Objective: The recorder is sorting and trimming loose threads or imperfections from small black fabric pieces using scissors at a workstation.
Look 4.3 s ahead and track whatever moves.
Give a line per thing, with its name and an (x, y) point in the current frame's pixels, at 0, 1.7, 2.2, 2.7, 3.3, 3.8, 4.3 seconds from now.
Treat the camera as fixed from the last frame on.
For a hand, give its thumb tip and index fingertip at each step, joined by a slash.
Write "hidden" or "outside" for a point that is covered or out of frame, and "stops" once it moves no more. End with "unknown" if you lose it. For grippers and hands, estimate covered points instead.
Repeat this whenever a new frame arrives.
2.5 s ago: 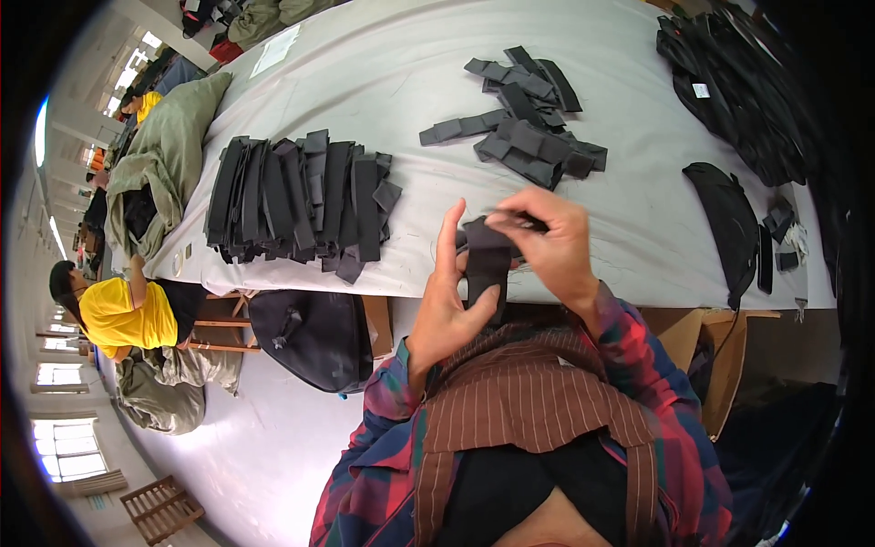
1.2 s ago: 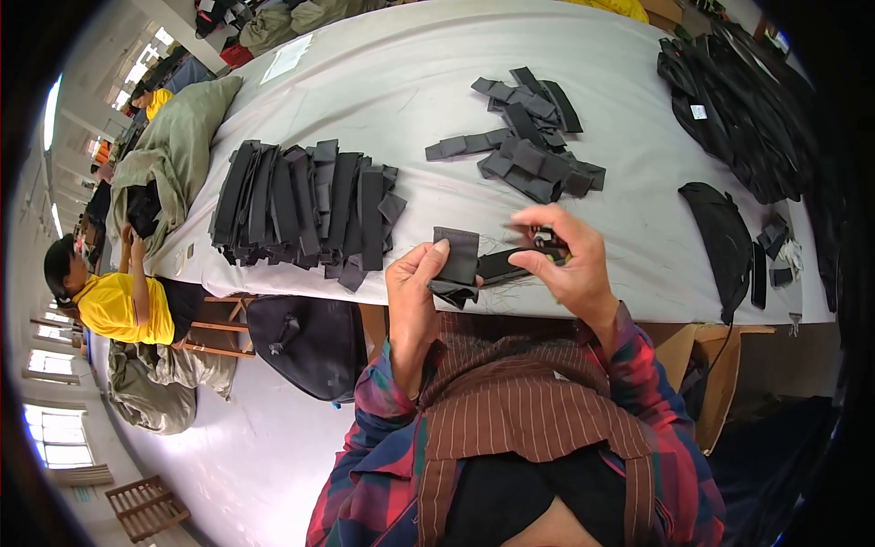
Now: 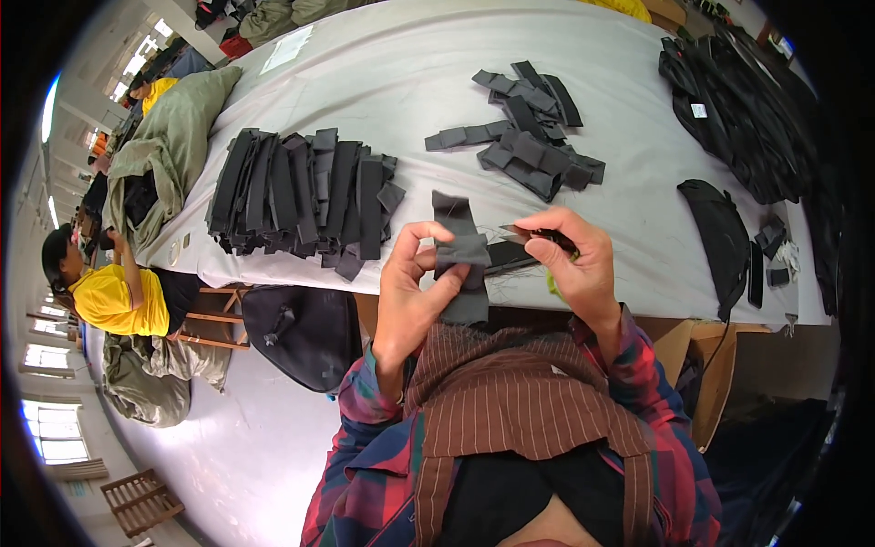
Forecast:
black fabric strip with loops: (462, 257) (479, 242) (471, 228) (476, 230) (485, 231) (498, 235) (495, 238)
thread snips with neon yellow cord: (541, 238) (497, 295) (518, 242) (522, 237) (501, 249) stops
left hand: (464, 263)/(457, 251) (465, 260)/(469, 245) (476, 264)/(469, 240) (477, 262)/(475, 240) (484, 273)/(489, 250) (488, 289)/(496, 266) (487, 283)/(493, 258)
right hand: (524, 248)/(520, 232) (515, 286)/(497, 282) (522, 248)/(518, 233) (515, 243)/(518, 229) (503, 254)/(505, 239) (502, 264)/(503, 249) (506, 257)/(508, 244)

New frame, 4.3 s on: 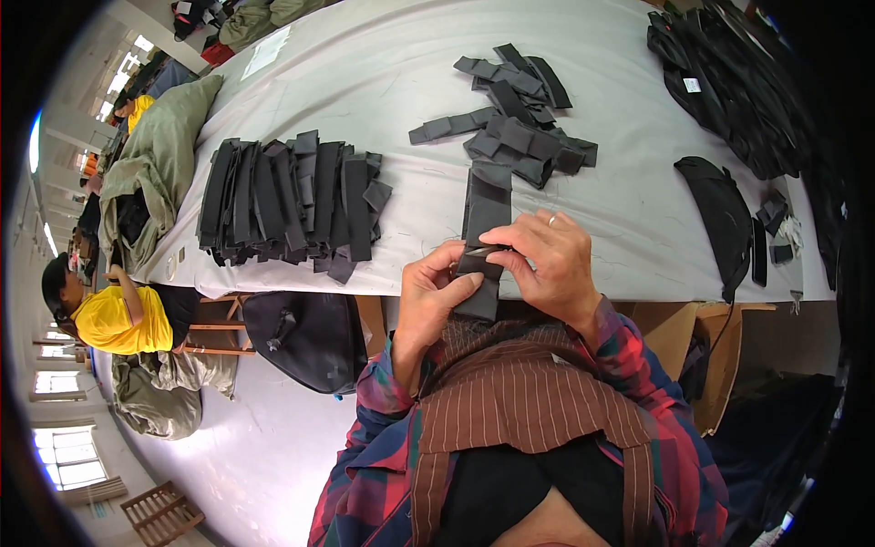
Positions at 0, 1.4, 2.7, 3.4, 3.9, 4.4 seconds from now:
black fabric strip with loops: (484, 232) (512, 258) (432, 205) (412, 231) (456, 239) (456, 240)
thread snips with neon yellow cord: (494, 249) (543, 175) (577, 206) (573, 199) (496, 245) (479, 234)
left hand: (479, 280)/(483, 254) (489, 259)/(482, 223) (446, 201)/(417, 171) (427, 203)/(407, 186) (448, 226)/(445, 209) (450, 226)/(441, 213)
right hand: (496, 253)/(497, 240) (513, 181)/(507, 189) (562, 207)/(556, 201) (562, 205)/(550, 197) (502, 253)/(495, 238) (485, 242)/(472, 236)

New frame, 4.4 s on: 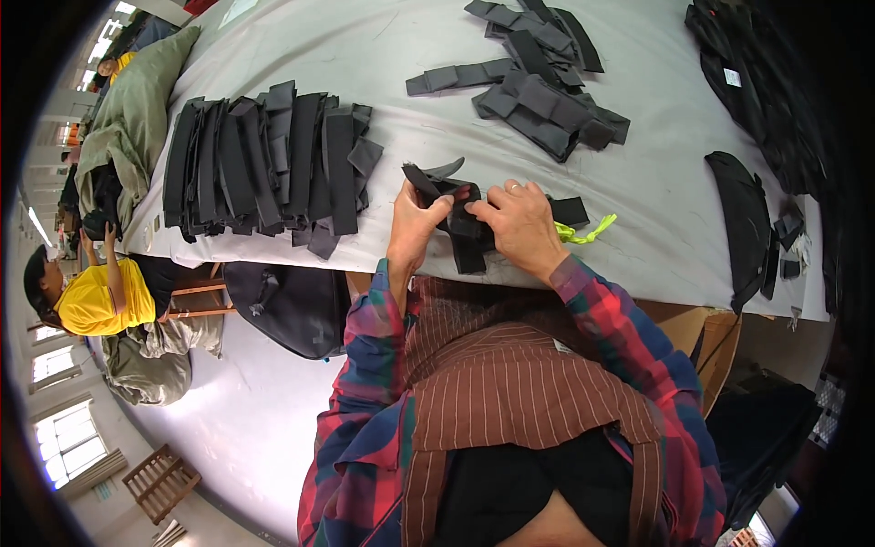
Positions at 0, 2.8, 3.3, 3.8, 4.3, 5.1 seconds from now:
black fabric strip with loops: (458, 215) (440, 195) stops
thread snips with neon yellow cord: (484, 208) hidden hidden (790, 226) (724, 238) (546, 228)
left hand: (451, 196)/(441, 178) (158, 519)/(138, 486) (150, 476)/(139, 445) (293, 325)/(294, 306) (386, 304)/(389, 287) (438, 225)/(417, 199)

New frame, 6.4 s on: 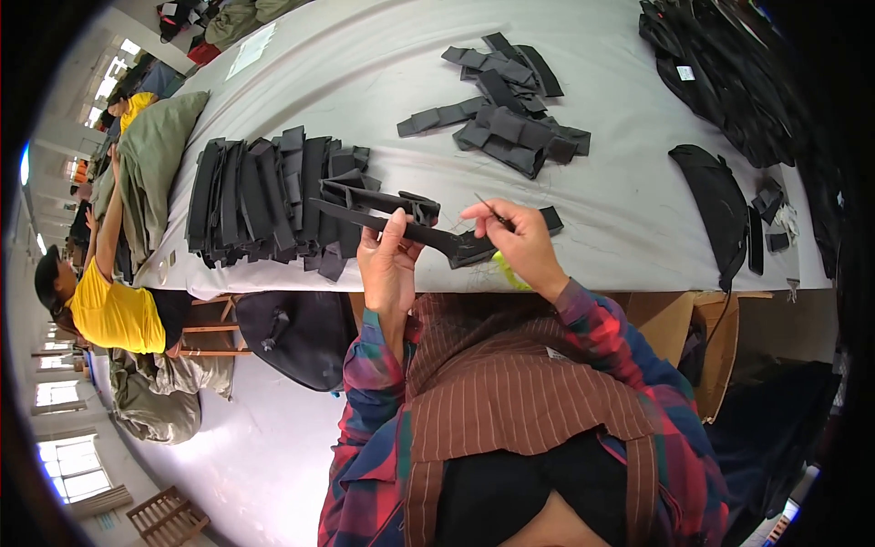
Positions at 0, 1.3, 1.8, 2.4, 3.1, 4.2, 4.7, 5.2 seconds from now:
black fabric strip with loops: (383, 216) (367, 223) (417, 230) (441, 209) (452, 193) (175, 261) (272, 231) (328, 219)
thread snips with neon yellow cord: (496, 215) (497, 230) (470, 240) (509, 191) (486, 220) (803, 174) (447, 203) (503, 211)
left hand: (401, 217)/(393, 208) (386, 238)/(379, 223) (430, 260)/(435, 222) (434, 233)/(434, 199) (437, 216)/(438, 197) (175, 270)/(157, 243) (298, 240)/(267, 200) (369, 243)/(326, 202)
right hand: (489, 227)/(465, 218) (480, 244)/(481, 215) (460, 249)/(450, 209) (478, 220)/(468, 174) (475, 244)/(463, 200) (814, 162)/(807, 146) (460, 213)/(440, 191) (400, 235)/(394, 220)

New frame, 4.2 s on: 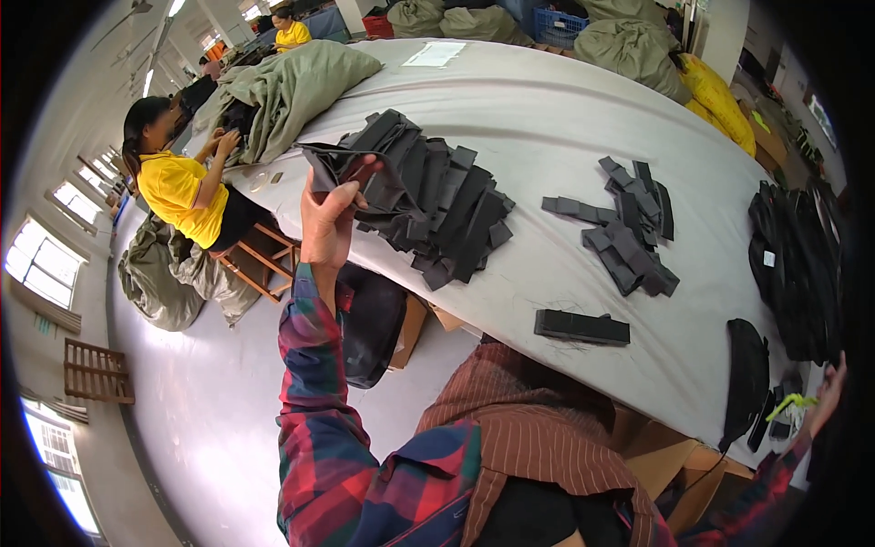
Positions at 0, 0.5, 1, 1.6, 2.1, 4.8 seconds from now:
black fabric strip with loops: (362, 178) (460, 216) (502, 237) (438, 211) (368, 138) hidden
thread snips with neon yellow cord: (829, 376) (595, 277) (616, 304) (632, 327) (654, 343) hidden
left hand: (351, 184)/(345, 153) (472, 236)/(463, 191) (516, 273)/(504, 224) (449, 204)/(433, 169) (386, 141)/(376, 123) (130, 354)/(134, 322)

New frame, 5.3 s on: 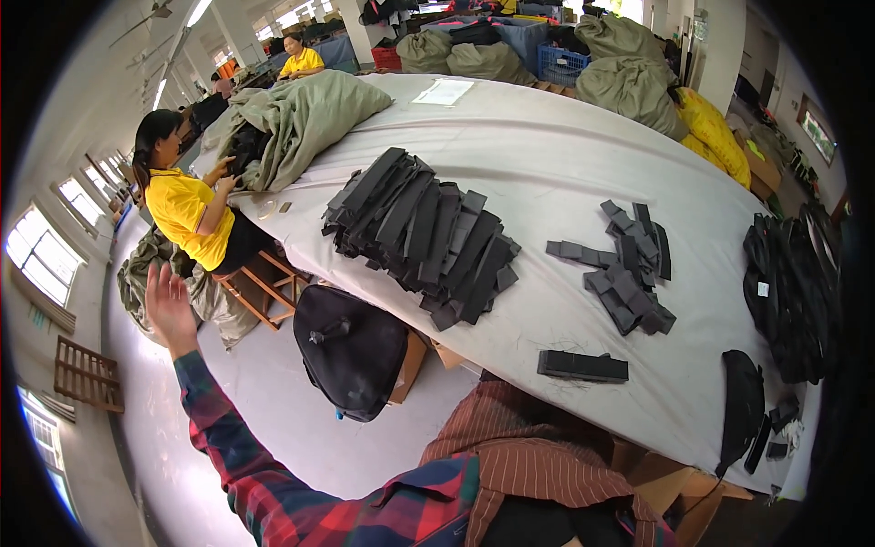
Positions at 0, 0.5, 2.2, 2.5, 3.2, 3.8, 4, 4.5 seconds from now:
black fabric strip with loops: (582, 366) (582, 366) (580, 374) (603, 347) (568, 342) (567, 377) (577, 384) (569, 386)
thread snips with neon yellow cord: hidden hidden (601, 379) (633, 358) (592, 342) (598, 364) (605, 368) (587, 397)
left hand: (150, 283)/(154, 266) (382, 350)/(403, 320) outside (486, 304)/(506, 301) (552, 322)/(574, 333) (555, 348)/(579, 363) (566, 356)/(590, 371) (558, 368)/(574, 371)

